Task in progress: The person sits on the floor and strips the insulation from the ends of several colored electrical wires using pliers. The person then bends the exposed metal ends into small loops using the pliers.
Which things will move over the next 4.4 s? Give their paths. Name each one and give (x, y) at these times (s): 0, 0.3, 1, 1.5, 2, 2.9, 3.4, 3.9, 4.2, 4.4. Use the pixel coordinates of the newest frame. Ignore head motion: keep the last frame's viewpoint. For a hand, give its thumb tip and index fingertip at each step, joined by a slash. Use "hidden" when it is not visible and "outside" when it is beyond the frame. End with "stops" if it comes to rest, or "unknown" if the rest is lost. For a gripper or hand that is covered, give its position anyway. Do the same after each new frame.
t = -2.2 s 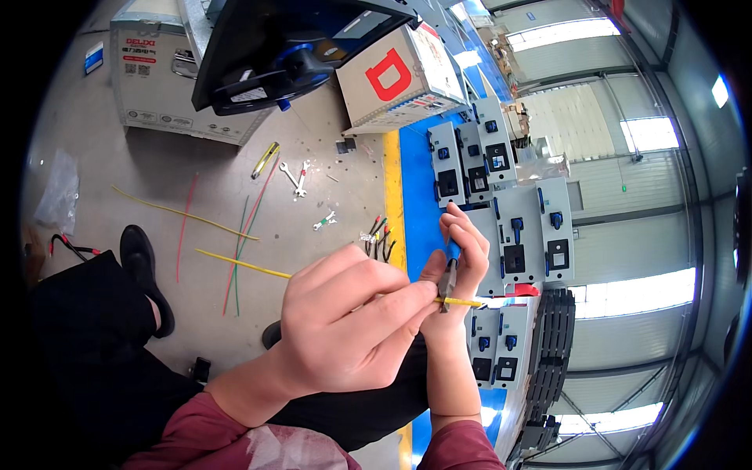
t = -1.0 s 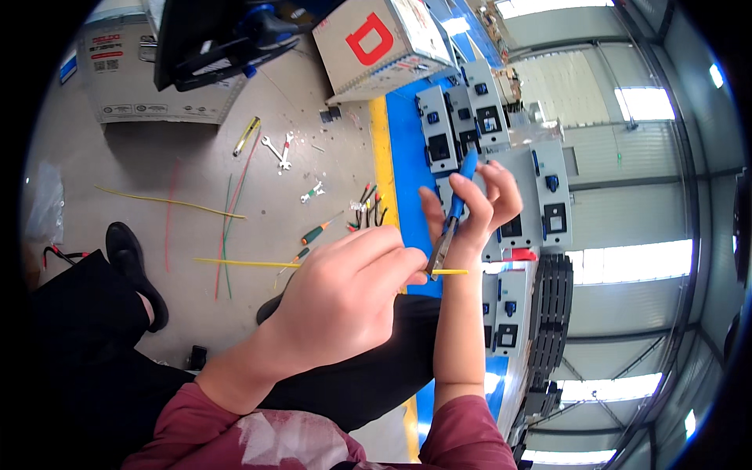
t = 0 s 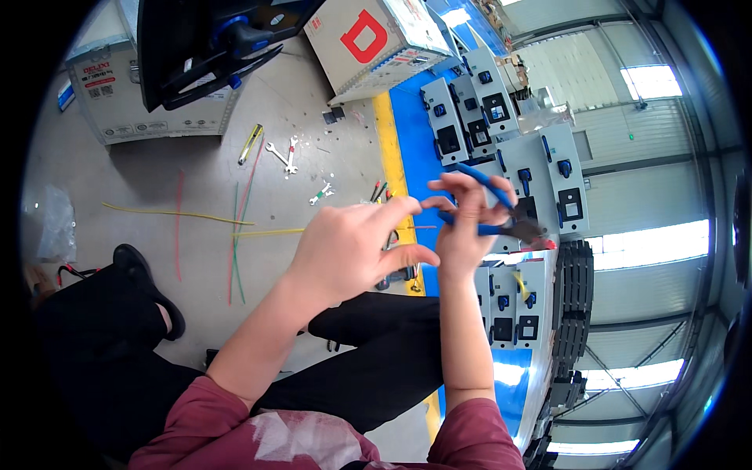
yellow wire: (301, 231) (374, 201) (255, 206) (268, 187) (291, 190) (329, 246) (365, 277) (364, 224) (374, 193) (371, 191)
blue-handled cutting pliers: (499, 217) (457, 197) (242, 294) (221, 288) (199, 281) stops
needle-nose pliers with dark blue handles: hidden hidden hidden hidden hidden hidden (518, 271) (414, 217) (405, 210) (402, 207)
small black-handled screwdriver: (304, 258) (304, 258) (304, 258) (296, 250) (339, 251) (339, 251) hidden hidden hidden hidden
left hand: (430, 259)/(411, 216) (379, 204)/(382, 203) (279, 149)/(287, 150) (292, 133)/(300, 139) (312, 109)/(322, 108) (354, 185)/(354, 185) (404, 214)/(410, 218) (376, 202)/(382, 202) (372, 194)/(375, 193) (371, 191)/(373, 190)
right hand: (475, 192)/(489, 175) (447, 190)/(436, 203) (250, 277)/(262, 268) (297, 259)/(302, 252) (537, 269)/(534, 256) (352, 325)/(348, 327) (499, 289)/(506, 258) (433, 244)/(419, 206) (427, 234)/(412, 200) (426, 232)/(410, 198)

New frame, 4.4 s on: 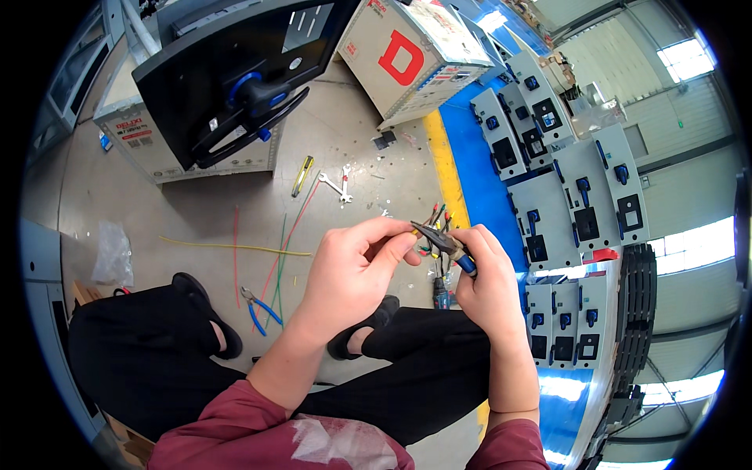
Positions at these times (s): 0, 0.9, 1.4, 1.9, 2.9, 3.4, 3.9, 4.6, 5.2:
yellow wire: (410, 237) (326, 252) (330, 241) (318, 242) (317, 257) (321, 258) (311, 265) (313, 239) (302, 238)
needle-nose pliers with dark blue handles: (448, 246) (453, 304) (448, 280) (443, 280) (451, 298) (451, 302) (452, 251) (430, 301) (428, 316)
left hand: (408, 239)/(413, 235) (404, 298)/(425, 285) (414, 274)/(411, 262) (400, 276)/(404, 274) (408, 298)/(414, 292) (411, 301)/(419, 296) (410, 250)/(408, 238) (390, 269)/(408, 260) (385, 282)/(409, 273)
right hand: (473, 270)/(455, 237) (463, 311)/(438, 294) (464, 294)/(439, 270) (456, 293)/(433, 268) (457, 304)/(434, 281) (453, 310)/(435, 289) (464, 272)/(458, 239) (442, 334)/(400, 315) (442, 354)/(404, 346)

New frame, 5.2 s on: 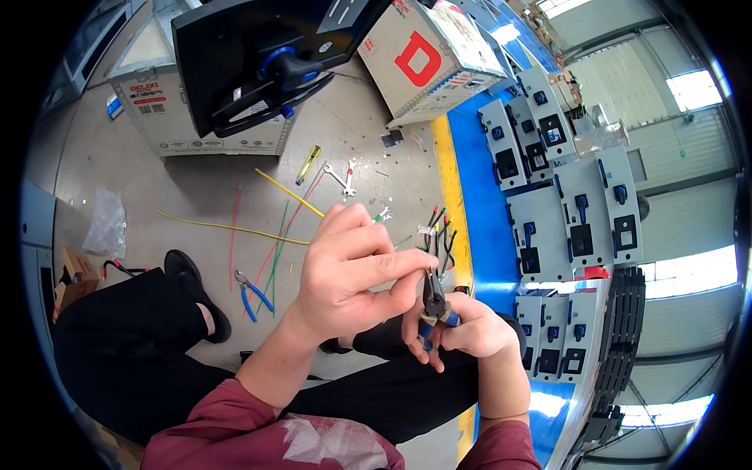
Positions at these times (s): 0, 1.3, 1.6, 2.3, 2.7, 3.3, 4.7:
yellow wire: (321, 215) (345, 276) (349, 313) (341, 285) (347, 286) (443, 225) (451, 237)
needle-nose pliers with dark blue handles: (435, 308) (486, 335) (515, 318) (503, 300) (513, 292) (465, 259) (469, 268)
left hand: (400, 268)/(428, 259) (433, 327)/(467, 315) (450, 341)/(486, 322) (456, 302)/(475, 287) (464, 302)/(479, 289) (435, 234)/(445, 222) (442, 248)/(449, 231)
right hand: (445, 348)/(409, 336) (445, 312)/(476, 298) (494, 292)/(509, 291) (466, 283)/(470, 273) (485, 279)/(501, 270) (461, 278)/(447, 250) (464, 289)/(463, 263)

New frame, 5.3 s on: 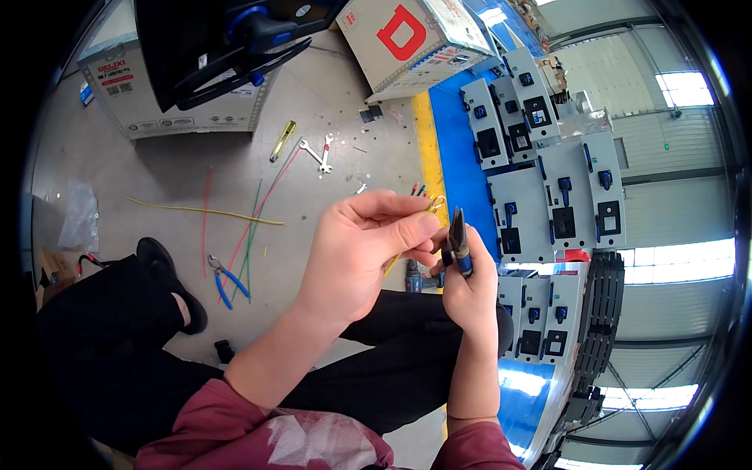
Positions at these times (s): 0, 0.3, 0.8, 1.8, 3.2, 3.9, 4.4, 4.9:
yellow wire: (391, 266) (394, 271) (398, 276) (449, 244) (308, 252) (419, 203) (425, 201) (425, 200)
needle-nose pliers with dark blue handles: (459, 244) (453, 245) (455, 244) (472, 250) (459, 254) (452, 231) (444, 233) (445, 231)
left hand: (421, 220)/(429, 201) (421, 221)/(432, 206) (428, 225)/(434, 209) (442, 254)/(443, 240) (423, 249)/(430, 235) (416, 213)/(416, 203) (424, 214)/(421, 206) (427, 215)/(424, 207)
right hand: (451, 264)/(436, 236) (453, 261)/(440, 232) (453, 261)/(448, 232) (466, 259)/(469, 230) (461, 263)/(450, 243) (451, 255)/(439, 223) (449, 249)/(442, 224) (452, 250)/(446, 227)

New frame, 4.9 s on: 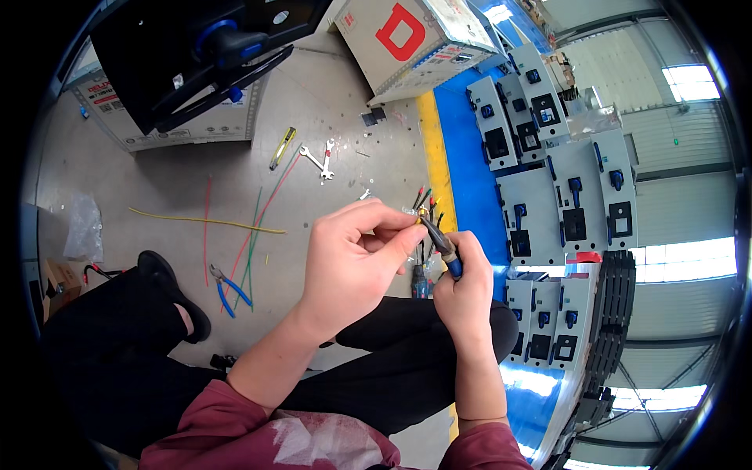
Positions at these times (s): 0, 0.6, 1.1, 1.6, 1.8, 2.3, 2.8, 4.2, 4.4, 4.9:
yellow wire: (417, 219) (355, 273) (341, 279) (229, 251) (209, 270) (213, 398) (280, 378) (369, 212) (336, 185) (313, 250)
blue-handled cutting pliers: (226, 287) (226, 287) (226, 287) (226, 287) (226, 287) (230, 262) hidden (508, 324) (400, 288) (317, 260)
needle-nose pliers with dark blue handles: (443, 247) (435, 236) (317, 296) (271, 317) stops
left hand: (419, 235)/(416, 226) (398, 215)/(397, 211) (383, 191)/(383, 186) (233, 152)/(237, 146) (214, 171)/(213, 162) (208, 266)/(206, 234) (333, 285)/(322, 249) (360, 226)/(358, 216) (329, 191)/(326, 185) (346, 181)/(352, 169)
right hand: (451, 266)/(444, 242) (430, 270)/(416, 239) (338, 275)/(346, 261) (275, 290)/(279, 273) (232, 305)/(238, 287) (228, 240)/(228, 246) (361, 244)/(369, 204) (363, 231)/(381, 227) (340, 235)/(357, 211) (317, 255)/(331, 258)

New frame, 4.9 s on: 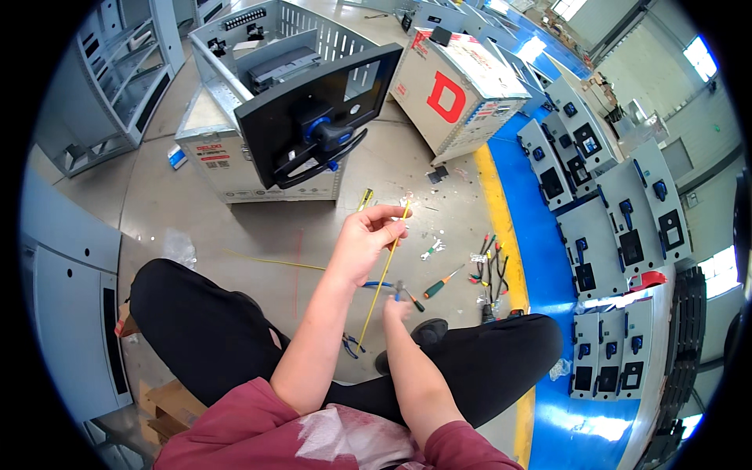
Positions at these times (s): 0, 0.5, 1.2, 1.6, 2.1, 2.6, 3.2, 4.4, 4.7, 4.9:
yellow wire: (384, 273) (365, 260) (371, 241) (325, 245) (335, 246) (341, 250) (349, 292) (354, 309) (420, 240) (417, 235)
needle-nose pliers with dark blue handles: (351, 344) (341, 336) (433, 220) (437, 272) (446, 284) (453, 287) (469, 292) (469, 276) (453, 251) (441, 250)
left hand: (404, 223)/(407, 215) (372, 208)/(377, 202) (403, 231)/(407, 218) (409, 270)/(425, 249) (415, 287)/(438, 264) (427, 288)/(442, 269) (429, 307)/(454, 287) (447, 298)/(450, 287) (419, 244)/(426, 234) (415, 239)/(423, 232)
right hand: (388, 298)/(401, 301) (339, 344)/(352, 334) (430, 251)/(417, 232) (458, 292)/(445, 269) (458, 300)/(448, 278) (463, 300)/(459, 282) (475, 299)/(471, 284) (477, 273)/(472, 258) (465, 273)/(453, 248) (462, 276)/(449, 252)

